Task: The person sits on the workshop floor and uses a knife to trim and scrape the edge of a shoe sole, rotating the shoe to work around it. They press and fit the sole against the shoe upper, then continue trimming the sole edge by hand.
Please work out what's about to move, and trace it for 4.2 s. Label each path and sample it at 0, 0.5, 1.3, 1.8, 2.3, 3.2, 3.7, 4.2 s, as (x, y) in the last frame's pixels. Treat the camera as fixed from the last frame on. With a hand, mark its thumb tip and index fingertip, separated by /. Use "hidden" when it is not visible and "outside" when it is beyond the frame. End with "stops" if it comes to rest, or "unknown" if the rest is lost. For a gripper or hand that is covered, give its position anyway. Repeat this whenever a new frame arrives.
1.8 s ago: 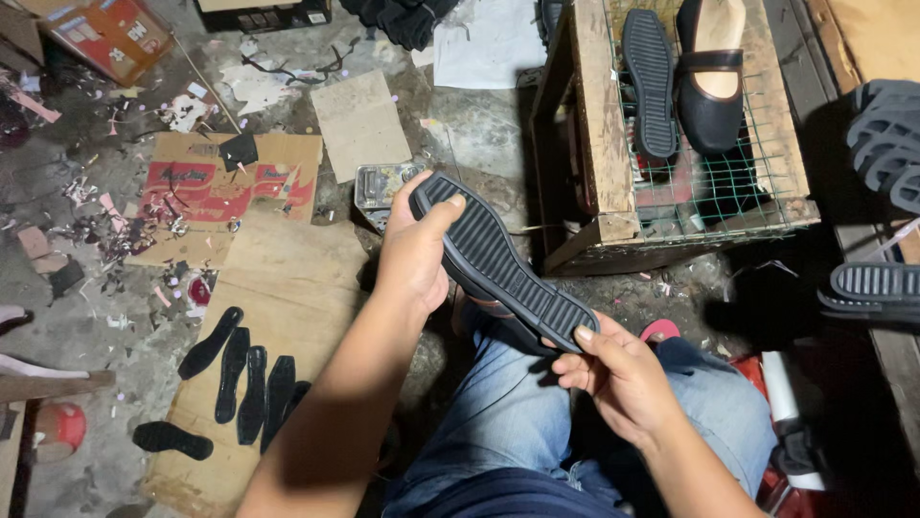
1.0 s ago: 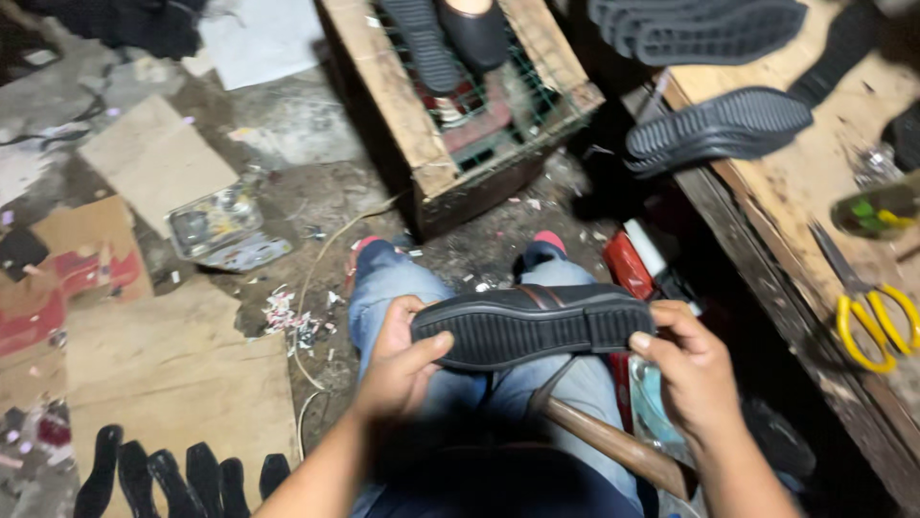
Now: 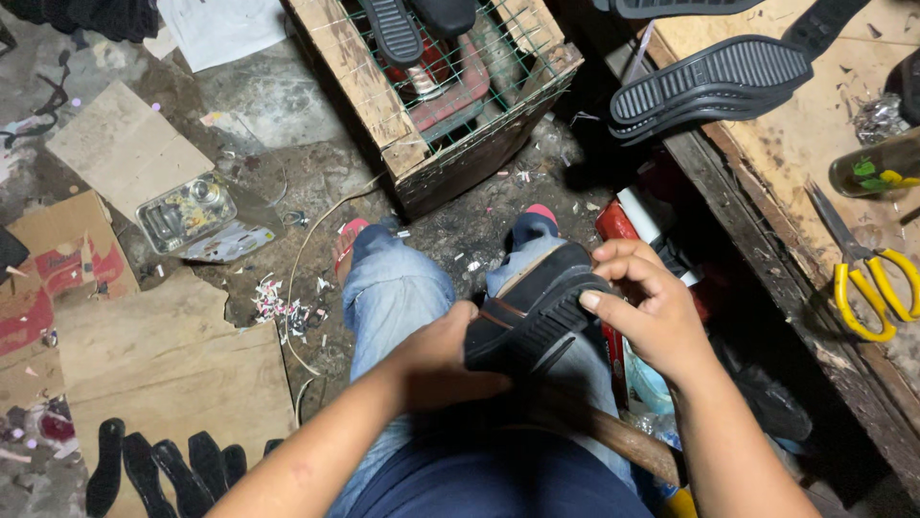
black strap shoe with ribbed sole: (532, 314) (542, 355) (388, 413) (391, 405) (395, 396) (404, 363) (385, 372) (371, 366)
left hand: (498, 386)/(479, 328) (527, 406)/(497, 364) (359, 301)/(418, 296) (365, 306)/(419, 304) (374, 310)/(424, 305) (428, 400)/(416, 303) (405, 406)/(390, 320) (384, 396)/(363, 317)
right hand: (590, 306)/(596, 290) (581, 356)/(574, 315) (441, 414)/(447, 341) (450, 402)/(454, 354) (451, 390)/(461, 349) (444, 382)/(456, 346) (423, 400)/(447, 338) (395, 397)/(388, 336)

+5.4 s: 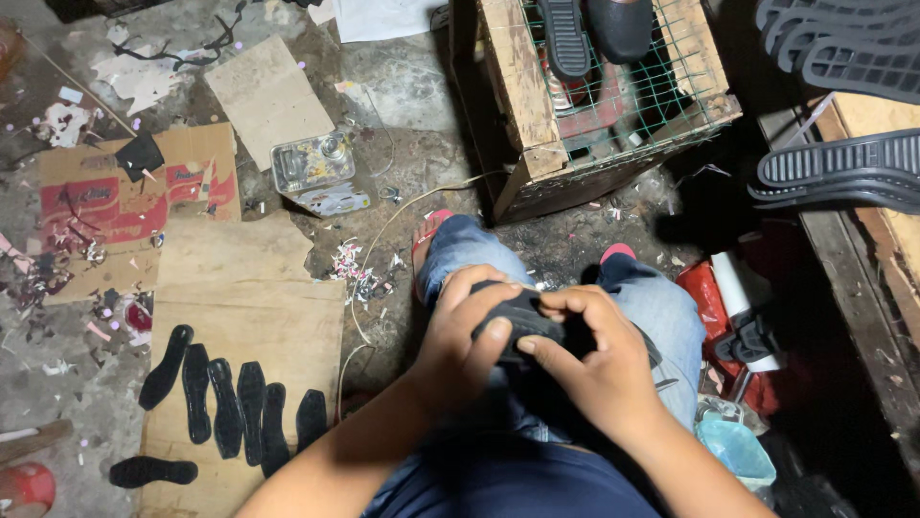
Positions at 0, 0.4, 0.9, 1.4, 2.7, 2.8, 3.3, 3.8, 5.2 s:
black strap shoe with ribbed sole: (543, 328) (531, 332) (538, 328) (544, 319) (561, 326) (561, 326) (563, 321) (565, 326) (536, 327)
left hand: (500, 327)/(510, 290) (470, 324)/(483, 295) (493, 329)/(486, 291) (505, 320)/(496, 286) (546, 329)/(542, 312) (548, 330)/(542, 313) (552, 318)/(546, 305) (549, 331)/(544, 316) (503, 342)/(494, 300)
right hand: (528, 344)/(549, 305) (536, 354)/(545, 315) (510, 340)/(525, 313) (564, 338)/(578, 300) (562, 335)/(570, 307) (561, 328)/(571, 312) (561, 325)/(575, 307) (570, 350)/(586, 320) (518, 343)/(526, 324)

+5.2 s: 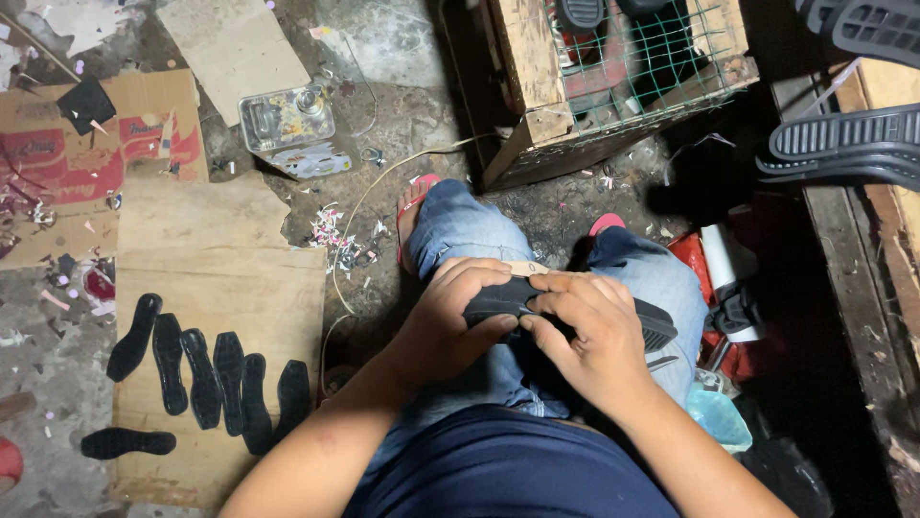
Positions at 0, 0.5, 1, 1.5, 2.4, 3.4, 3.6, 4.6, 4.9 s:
black strap shoe with ribbed sole: (549, 309) (546, 302) (567, 310) (585, 314) (596, 319) (617, 339) (622, 340) (663, 358) (678, 371)
left hand: (512, 325)/(503, 279) (510, 321)/(499, 275) (514, 324)/(512, 286) (587, 329)/(576, 273) (593, 333)/(586, 285) (680, 357)/(658, 310) (685, 357)/(663, 316) (720, 416)/(711, 360) (736, 440)/(727, 376)
right hand: (529, 326)/(539, 306) (525, 321)/(540, 287) (600, 333)/(623, 288) (617, 333)/(635, 320) (636, 338)/(654, 322) (681, 356)/(696, 344) (685, 360)/(709, 335) (720, 399)/(771, 372) (724, 415)/(755, 395)

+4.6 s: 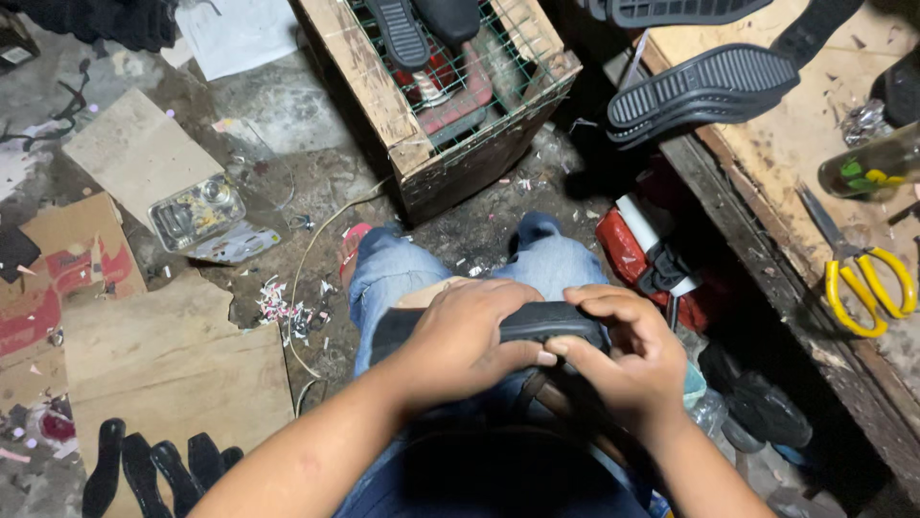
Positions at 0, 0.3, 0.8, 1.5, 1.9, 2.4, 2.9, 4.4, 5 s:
black strap shoe with ribbed sole: (500, 325) (491, 332) (481, 336) (436, 327) (443, 321) (450, 322) (447, 328) (436, 317) (442, 323)
left hand: (548, 360)/(537, 314) (530, 375)/(520, 323) (497, 367)/(484, 310) (411, 362)/(398, 310) (423, 349)/(413, 316) (427, 352)/(417, 327) (425, 360)/(415, 332) (451, 337)/(448, 317) (459, 333)/(456, 316)
right hand: (560, 346)/(589, 310) (548, 358)/(562, 333) (524, 369)/(578, 299) (476, 374)/(474, 305) (504, 344)/(505, 312) (504, 351)/(513, 299) (503, 348)/(505, 307) (469, 331)/(477, 321) (485, 340)/(492, 312)

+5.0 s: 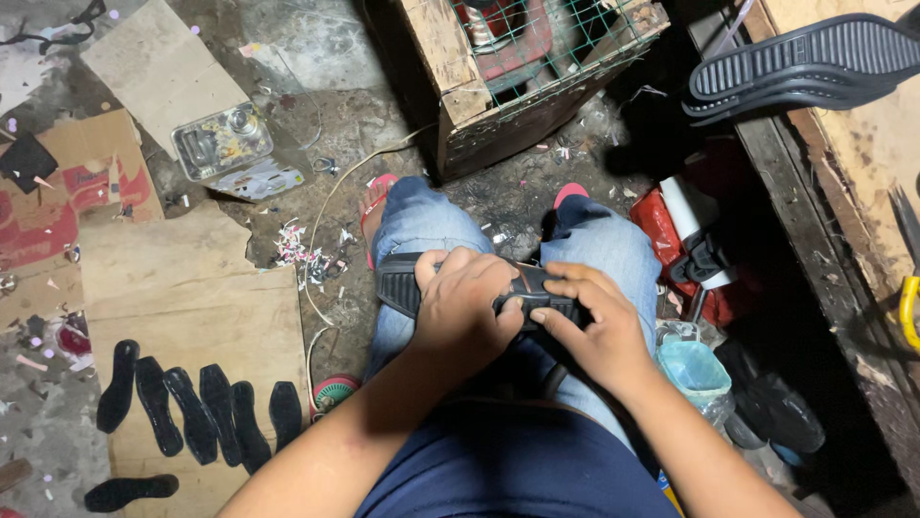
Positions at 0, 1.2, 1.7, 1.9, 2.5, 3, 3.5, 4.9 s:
black strap shoe with ribbed sole: (496, 292) (484, 294) (490, 292) (495, 287) (466, 295) (461, 292) (504, 291) (662, 287)
left hand: (515, 306)/(514, 287) (479, 302)/(470, 284) (484, 299)/(474, 277) (479, 296)/(465, 250) (445, 296)/(434, 281) (444, 293)/(426, 243) (493, 309)/(477, 239) (671, 308)/(669, 243)
right hand: (539, 316)/(551, 287) (498, 306)/(510, 291) (501, 296)/(526, 261) (504, 296)/(534, 263) (474, 309)/(480, 272) (467, 300)/(491, 265) (550, 311)/(557, 261) (684, 302)/(713, 275)

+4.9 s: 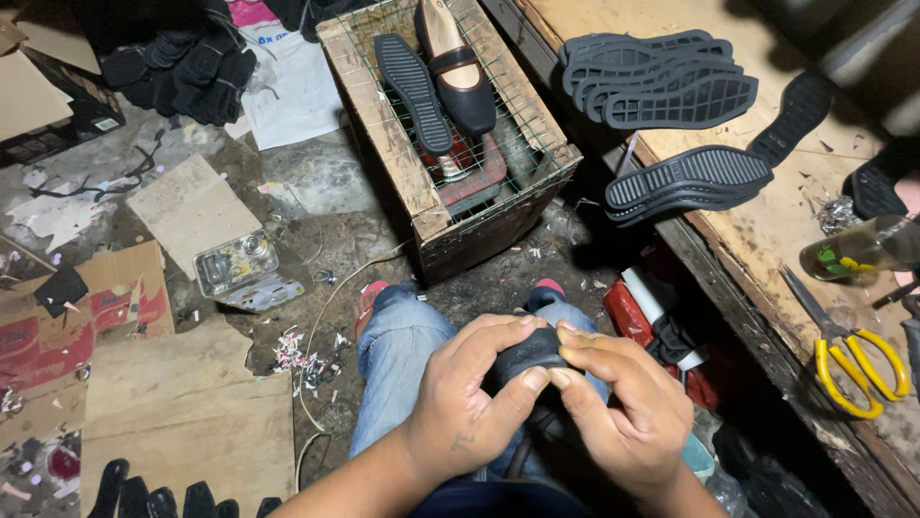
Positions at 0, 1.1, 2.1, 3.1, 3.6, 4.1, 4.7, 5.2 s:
black strap shoe with ribbed sole: (535, 360) (453, 369) (471, 370) (475, 370) (468, 370) (455, 389) (386, 338) (349, 352)
wooden-handled hammer: hidden hidden hidden hidden hidden hidden (562, 473) outside
left hand: (538, 374)/(529, 327) (419, 389)/(419, 342) (436, 378)/(425, 350) (432, 377)/(410, 358) (419, 368)/(399, 353) (383, 367)/(414, 366) (388, 340)/(413, 332) (353, 348)/(370, 328)
right hand: (558, 371)/(572, 349) (439, 393)/(445, 370) (449, 379)/(457, 366) (448, 389)/(465, 361) (460, 391)/(468, 373) (463, 419)/(467, 361) (552, 494)/(570, 451) outside/(533, 513)

